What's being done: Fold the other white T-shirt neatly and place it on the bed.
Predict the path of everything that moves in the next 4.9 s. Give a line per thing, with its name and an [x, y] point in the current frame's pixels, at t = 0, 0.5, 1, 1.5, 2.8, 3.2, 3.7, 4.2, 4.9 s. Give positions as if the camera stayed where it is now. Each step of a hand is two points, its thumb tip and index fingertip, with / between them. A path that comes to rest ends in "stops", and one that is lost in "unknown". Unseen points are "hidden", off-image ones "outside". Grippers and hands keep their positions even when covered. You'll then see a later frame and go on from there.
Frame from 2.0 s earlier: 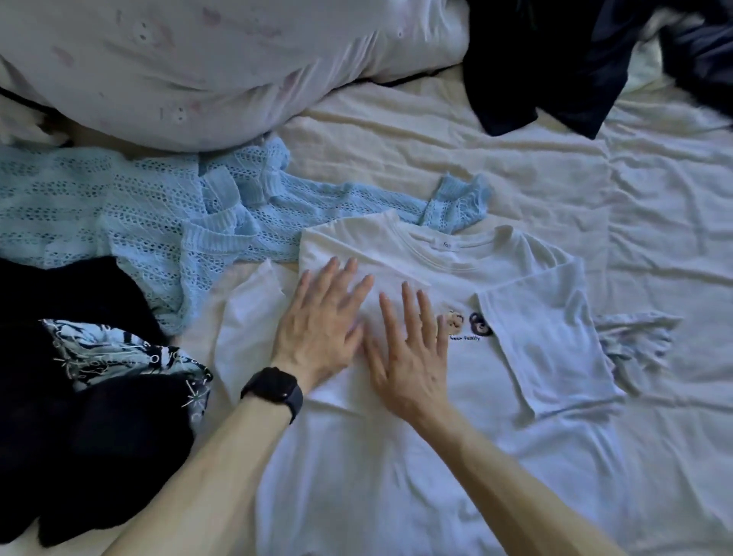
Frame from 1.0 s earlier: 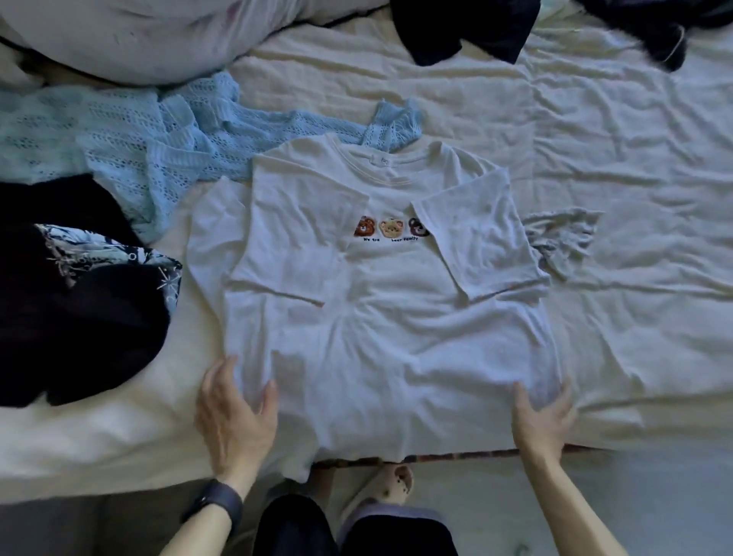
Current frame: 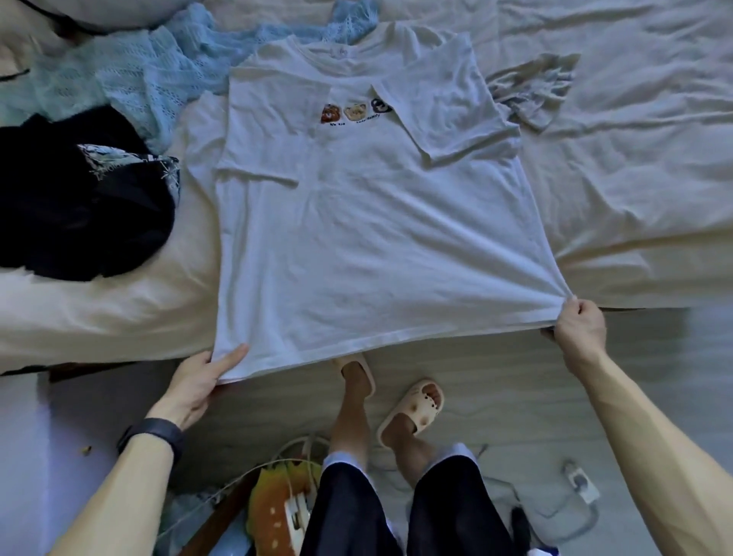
white T-shirt with bear graphic: [372, 212] [376, 212] [379, 209] [379, 214] [380, 299] [366, 206] [365, 174] [372, 157] [369, 154]
left hand: [247, 348]/[247, 347] [235, 326]/[253, 336] [260, 345]/[261, 344] [252, 351]/[245, 352] [137, 446]/[140, 424] [95, 264]/[105, 245] [202, 135]/[206, 127] [206, 114]/[201, 117] [224, 110]/[197, 108]
right hand: [571, 294]/[555, 308] [541, 305]/[539, 312] [520, 290]/[521, 295] [564, 296]/[559, 300] [661, 405]/[657, 376] [663, 212]/[658, 186] [520, 86]/[517, 79] [521, 65]/[525, 66] [500, 71]/[519, 78]

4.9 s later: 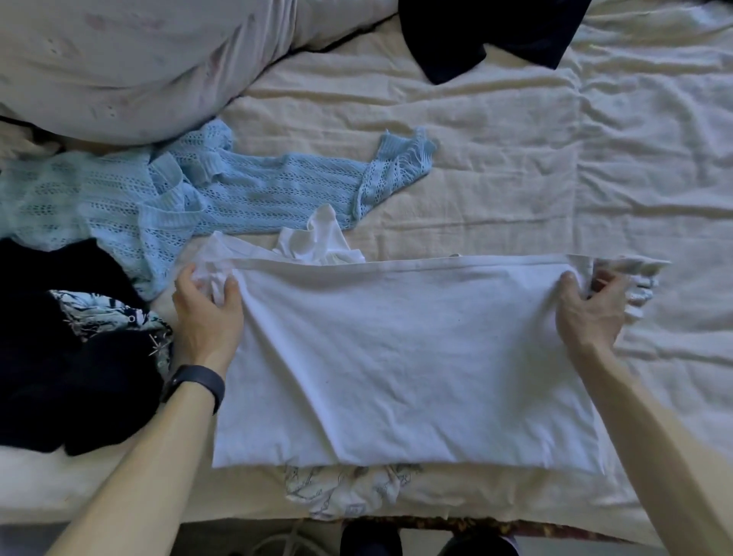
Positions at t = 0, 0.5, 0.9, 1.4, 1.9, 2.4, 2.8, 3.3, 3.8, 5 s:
white T-shirt with bear graphic: [403, 361] [402, 357] [402, 381] [396, 385] [389, 381] [387, 380] [444, 398] [463, 409] [379, 413] [277, 395]
left hand: [232, 279]/[200, 267] [223, 433]/[234, 446] [192, 473]/[200, 479] [385, 409]/[374, 362] [355, 361]/[343, 320] [553, 480]/[567, 425] [576, 426]/[566, 429] [628, 491]/[614, 480] [441, 487]/[436, 484] [206, 471]/[216, 470]
right hand: [573, 275]/[592, 277] [565, 426]/[573, 449] [602, 446]/[594, 453] [416, 391]/[427, 353] [454, 353]/[466, 311] [615, 395]/[625, 351] [631, 421]/[640, 390] [557, 336]/[559, 333] [494, 325]/[488, 313] [198, 356]/[203, 324]

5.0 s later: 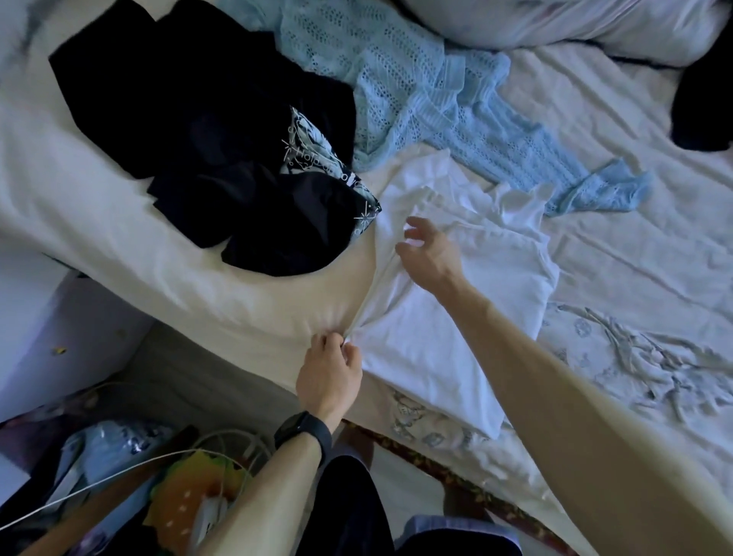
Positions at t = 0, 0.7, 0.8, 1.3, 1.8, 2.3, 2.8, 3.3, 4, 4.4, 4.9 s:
white T-shirt with bear graphic: [452, 315] [460, 314] [460, 313] [479, 341] [446, 448] [477, 438] [459, 367] [459, 365] [456, 374] [453, 370] [584, 440]
left hand: [346, 342]/[343, 346] [365, 343]/[361, 351] [363, 345]/[361, 352] [359, 359]/[357, 373] [322, 483]/[318, 471] [384, 435]/[380, 426] [404, 292]/[393, 302] [413, 326]/[396, 330] [399, 339]/[379, 345] [412, 322]/[404, 314] [562, 349]/[520, 346]
right hand: [403, 245]/[408, 221] [503, 394]/[501, 408] [491, 397]/[488, 409] [532, 430]/[518, 432] outside/[507, 555] [548, 501]/[547, 496] [550, 367]/[541, 385] [521, 407]/[509, 414] [527, 410]/[522, 419] [527, 387]/[518, 401] [680, 469]/[641, 481]

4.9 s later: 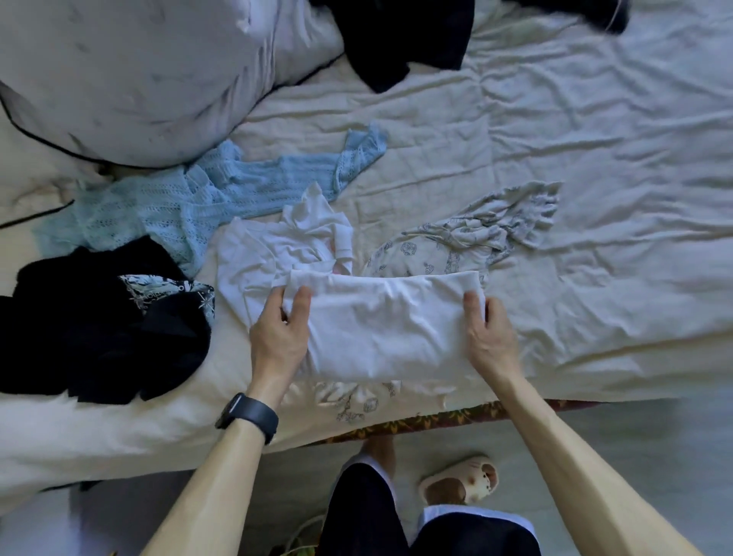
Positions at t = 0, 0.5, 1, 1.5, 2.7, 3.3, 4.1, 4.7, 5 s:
white T-shirt with bear graphic: [387, 326] outside hidden hidden outside outside outside outside outside
left hand: [304, 288]/[297, 304] outside unknown
right hand: [469, 292]/[468, 318] outside unknown

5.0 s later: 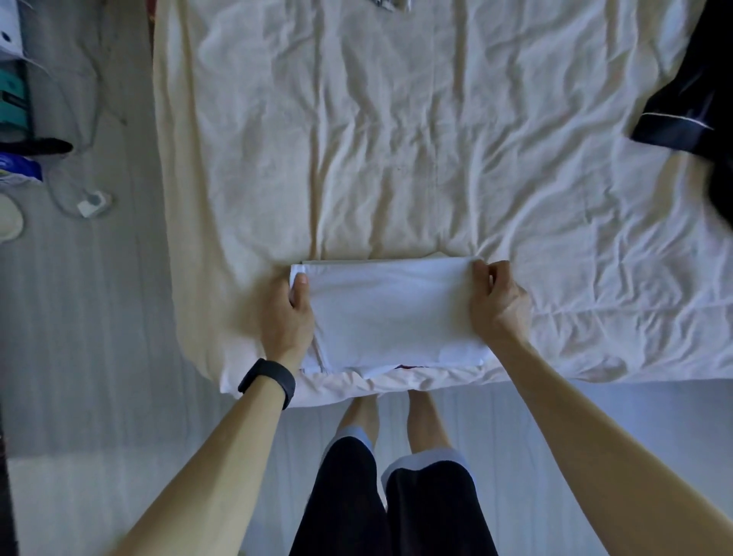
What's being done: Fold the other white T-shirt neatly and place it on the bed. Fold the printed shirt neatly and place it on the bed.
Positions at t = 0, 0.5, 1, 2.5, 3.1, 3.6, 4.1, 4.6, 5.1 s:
white T-shirt with bear graphic: [389, 314] [396, 305] [391, 269] [393, 316] [390, 308] [390, 320] stops
left hand: [300, 276]/[298, 303] [293, 260]/[290, 294] [255, 213]/[253, 258] [394, 311]/[394, 274] [367, 308]/[359, 270] [357, 312]/[362, 269] [199, 423]/[230, 317] unknown
right hand: [483, 262]/[486, 280] [503, 248]/[502, 270] [530, 213]/[521, 238] [409, 304]/[412, 272] [415, 294]/[431, 260] [429, 301]/[436, 263] outside unknown

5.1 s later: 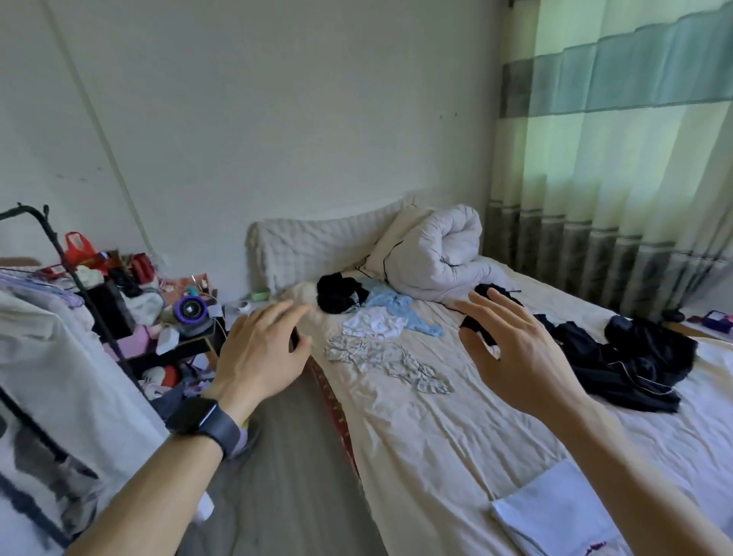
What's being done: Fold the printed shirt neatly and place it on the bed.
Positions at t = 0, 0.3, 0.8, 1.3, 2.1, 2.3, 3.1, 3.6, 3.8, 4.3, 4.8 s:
cream shirt with grey printed pattern: [387, 361] [387, 361] [387, 361] [387, 361] [387, 361] [384, 369] [354, 282] [365, 240] [371, 235] [384, 228] [371, 234]
left hand: [306, 333]/[307, 301] [258, 301]/[260, 275] [262, 269]/[263, 254] [298, 296]/[304, 291] [347, 334]/[354, 335] [355, 340]/[364, 336] [364, 250]/[371, 248] [358, 220]/[365, 221] [366, 206]/[367, 211] [373, 183]/[374, 187] [369, 192]/[378, 186]
right hand: [467, 329]/[457, 303] [389, 302]/[389, 282] [347, 267]/[348, 255] [342, 296]/[348, 295] [381, 348]/[391, 353] [393, 356]/[405, 356] [368, 244]/[367, 241] [370, 185]/[372, 183] [384, 175]/[388, 174] [400, 186]/[406, 191] [392, 178]/[386, 182]

